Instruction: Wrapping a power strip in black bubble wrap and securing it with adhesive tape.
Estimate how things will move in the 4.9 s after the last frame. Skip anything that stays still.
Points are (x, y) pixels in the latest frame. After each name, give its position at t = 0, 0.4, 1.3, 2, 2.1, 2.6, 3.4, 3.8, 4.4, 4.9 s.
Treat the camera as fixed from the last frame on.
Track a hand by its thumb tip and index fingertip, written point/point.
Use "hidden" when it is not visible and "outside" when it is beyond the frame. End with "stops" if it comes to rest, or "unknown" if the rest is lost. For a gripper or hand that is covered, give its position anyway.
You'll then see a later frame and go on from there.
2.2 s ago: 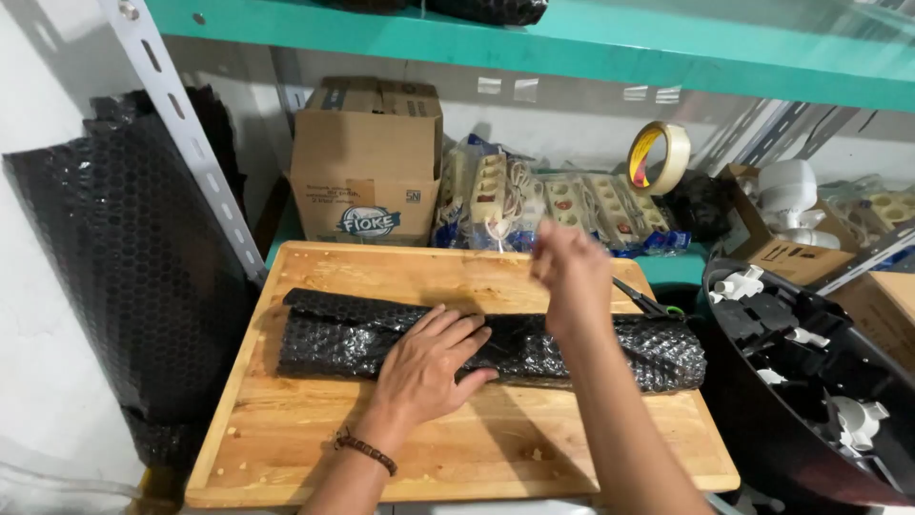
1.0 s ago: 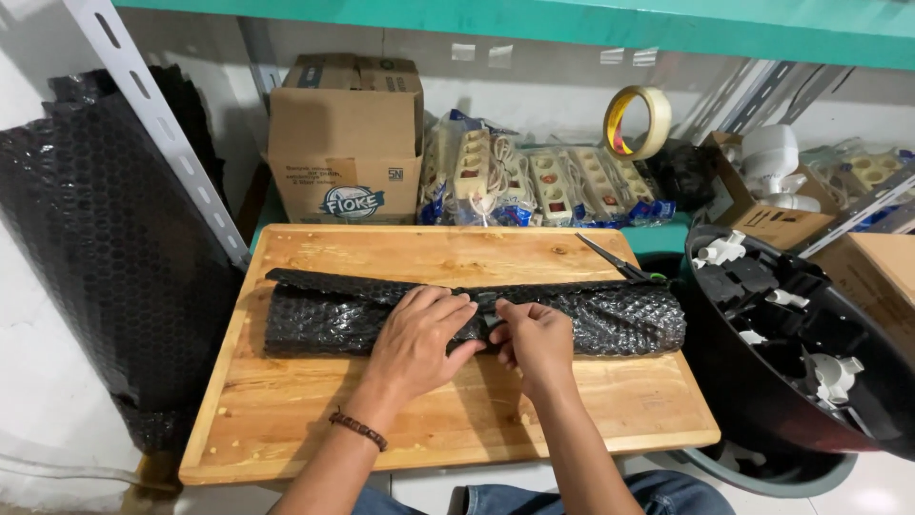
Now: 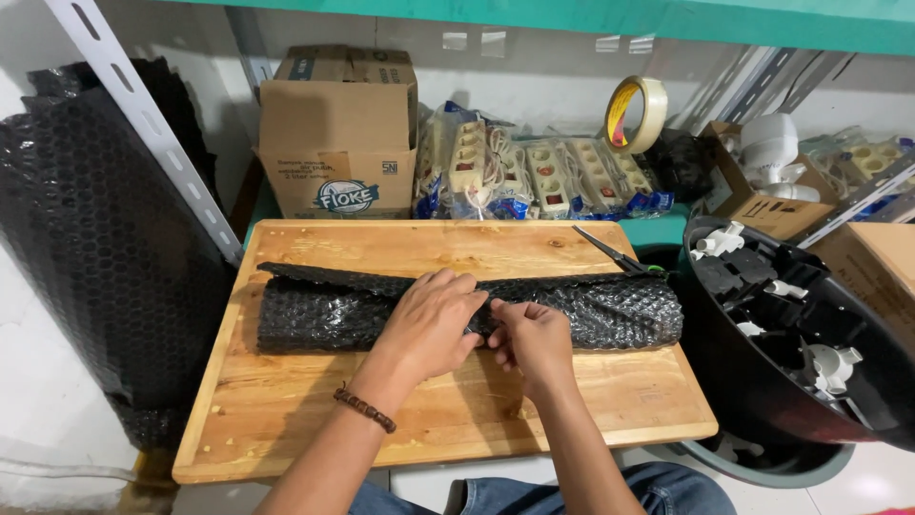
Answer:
right hand: (493, 306)/(492, 321) (501, 321)/(496, 320) (517, 308)/(508, 303) (507, 317)/(505, 316) (504, 314)/(501, 317) (502, 300)/(490, 289) (505, 301)/(497, 302) (495, 308)/(497, 311) (492, 324)/(494, 324) (487, 349)/(484, 330)

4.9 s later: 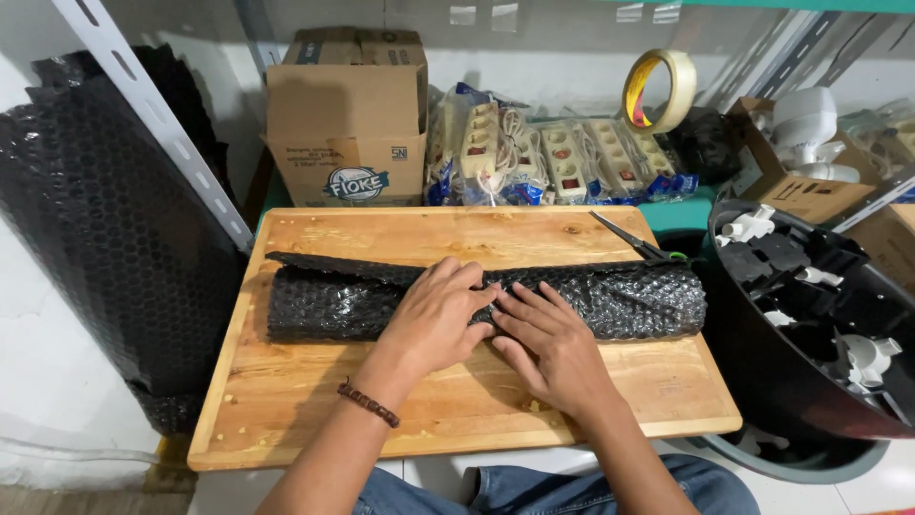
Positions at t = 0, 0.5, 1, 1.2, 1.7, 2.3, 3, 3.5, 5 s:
black bubble wrap bundle: (486, 300) (487, 303) (484, 297) (481, 296) (463, 296) (449, 296) stops
left hand: (486, 333)/(490, 299) (490, 334)/(500, 292) (483, 326)/(487, 293) (523, 343)/(520, 272) (529, 336)/(530, 270) (542, 337)/(553, 279) (543, 338)/(554, 287) (542, 337)/(554, 283) (559, 334)/(563, 295)
right hand: (495, 341)/(492, 322) (522, 312)/(517, 305) (524, 323)/(546, 281) (524, 322)/(548, 284) (582, 289)/(575, 256) (574, 292)/(561, 284) (586, 283)/(592, 277) (582, 313)/(571, 305) (603, 347)/(602, 309)

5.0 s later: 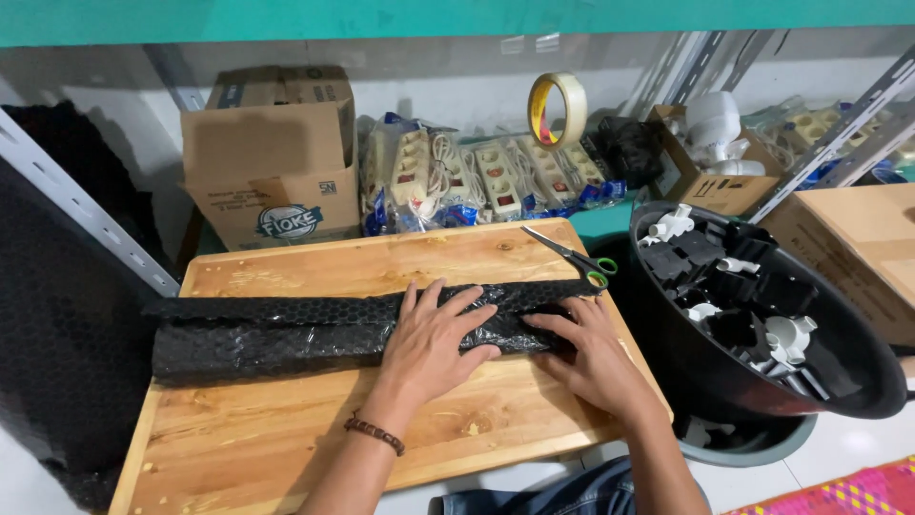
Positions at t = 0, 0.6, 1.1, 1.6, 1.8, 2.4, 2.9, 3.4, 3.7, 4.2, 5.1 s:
black bubble wrap bundle: (382, 329) (376, 329) (377, 328) (376, 326) (376, 325) (379, 326) (383, 331) (385, 331) (386, 331) (385, 332) (353, 334)
left hand: (488, 350)/(491, 311) (489, 348)/(489, 313) (491, 349)/(489, 313) (489, 349)/(489, 312) (489, 347)/(488, 312) (492, 347)/(491, 308) (508, 337)/(498, 300) (508, 340)/(502, 305) (508, 342)/(503, 305) (498, 342)/(489, 279) (478, 341)/(471, 320)
right hand: (535, 358)/(532, 320) (543, 332)/(538, 285) (541, 310)/(544, 295) (529, 290)/(549, 274) (528, 294)/(556, 295) (533, 275)/(552, 264) (565, 250)/(538, 255) (522, 274)/(543, 278) (524, 274)/(540, 276) (516, 284)/(534, 273) (491, 305)/(472, 264)

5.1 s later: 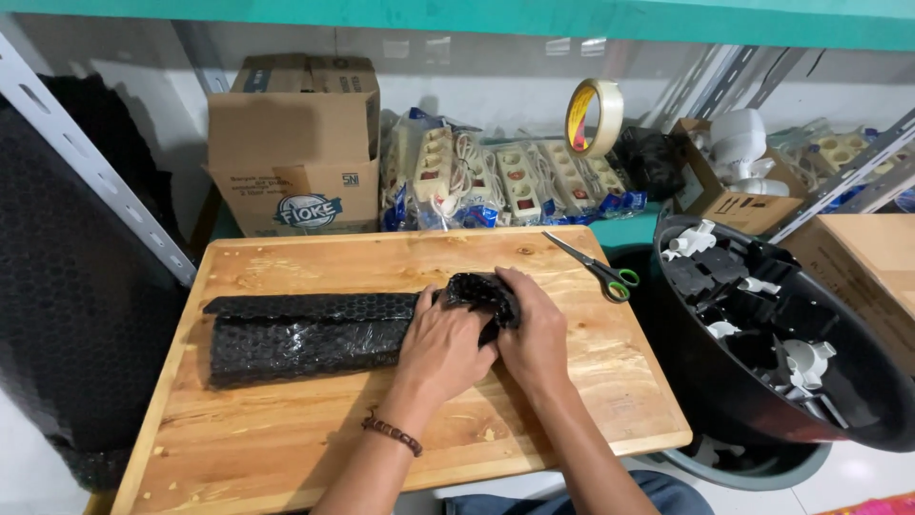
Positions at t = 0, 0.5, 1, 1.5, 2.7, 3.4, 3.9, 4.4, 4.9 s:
left hand: (499, 348)/(491, 326) (457, 297)/(456, 271) (464, 282)/(457, 269) (463, 273)/(441, 249) (455, 303)/(458, 260) (446, 295)/(461, 273) (441, 288)/(448, 283) (452, 345)/(446, 288) (464, 335)/(452, 277)
right hand: (513, 312)/(497, 268) (478, 311)/(483, 278) (449, 321)/(470, 278) (447, 317)/(469, 272) (503, 293)/(488, 259) (490, 304)/(479, 265) (463, 319)/(459, 279) (460, 319)/(459, 278) (465, 306)/(461, 269)

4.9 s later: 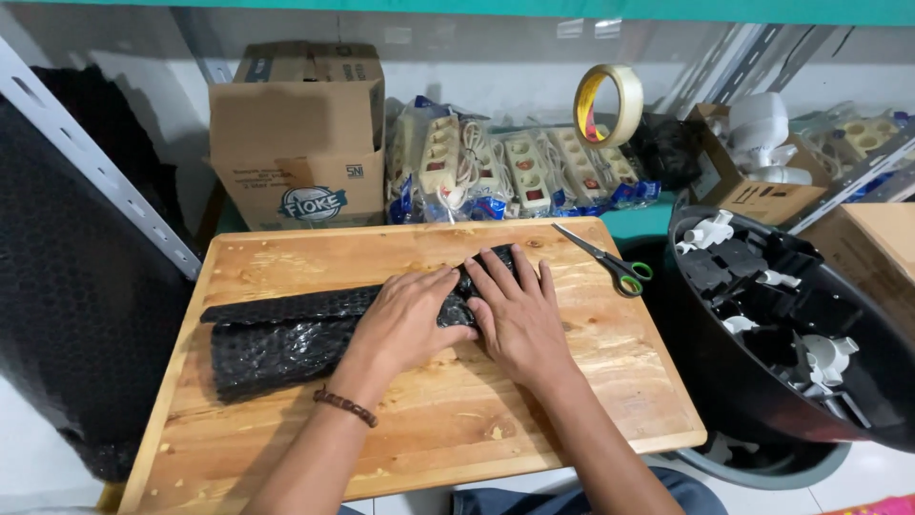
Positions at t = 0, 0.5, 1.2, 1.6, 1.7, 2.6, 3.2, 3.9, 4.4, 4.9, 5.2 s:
left hand: (471, 333)/(457, 272) (476, 334)/(460, 270) (480, 289)/(460, 289) (477, 293)/(458, 287) (474, 292)/(456, 287) (466, 295)/(472, 269) (462, 295)/(470, 279) (461, 306)/(467, 279) (471, 304)/(469, 281) (463, 296)/(466, 283) (464, 296)/(468, 285)
right hand: (472, 302)/(467, 263) (468, 304)/(463, 271) (470, 302)/(470, 259) (464, 310)/(482, 246) (461, 310)/(482, 245) (483, 289)/(483, 252) (480, 288)/(476, 268) (504, 316)/(499, 294) (497, 289)/(495, 287) (490, 304)/(497, 305) (484, 311)/(484, 294)

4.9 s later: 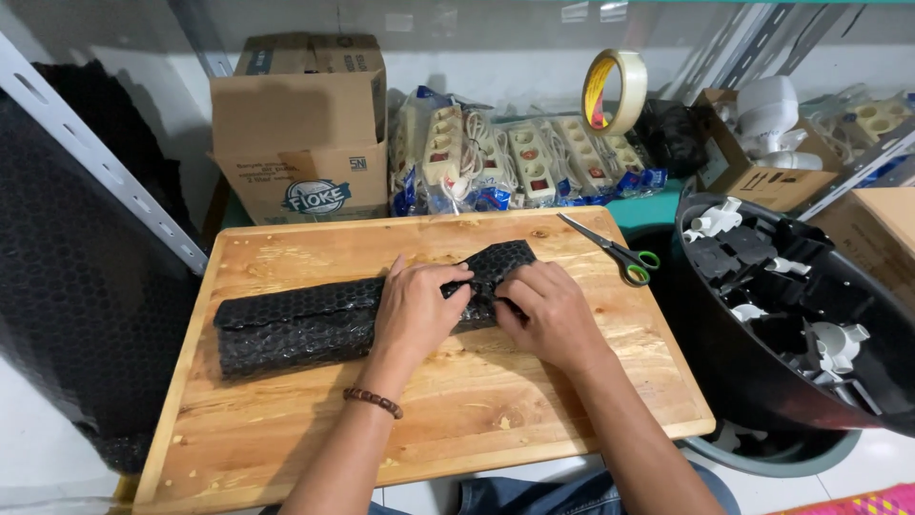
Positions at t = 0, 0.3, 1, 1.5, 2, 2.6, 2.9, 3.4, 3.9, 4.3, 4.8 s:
left hand: (468, 289)/(471, 275) (469, 288)/(472, 277) (469, 290)/(471, 276) (484, 305)/(476, 282) (475, 303)/(474, 288) (476, 288)/(471, 279) (479, 292)/(471, 275) (482, 295)/(470, 276) (480, 293)/(475, 255) (478, 292)/(465, 264) (481, 281)/(467, 258)
right hand: (495, 296)/(502, 297) (489, 303)/(489, 286) (488, 313)/(483, 289) (487, 316)/(482, 292) (508, 353)/(493, 246) (498, 320)/(483, 255) (493, 298)/(479, 251) (476, 251)/(482, 259) (471, 252)/(478, 253) (476, 250)/(466, 251) (484, 272)/(475, 254)

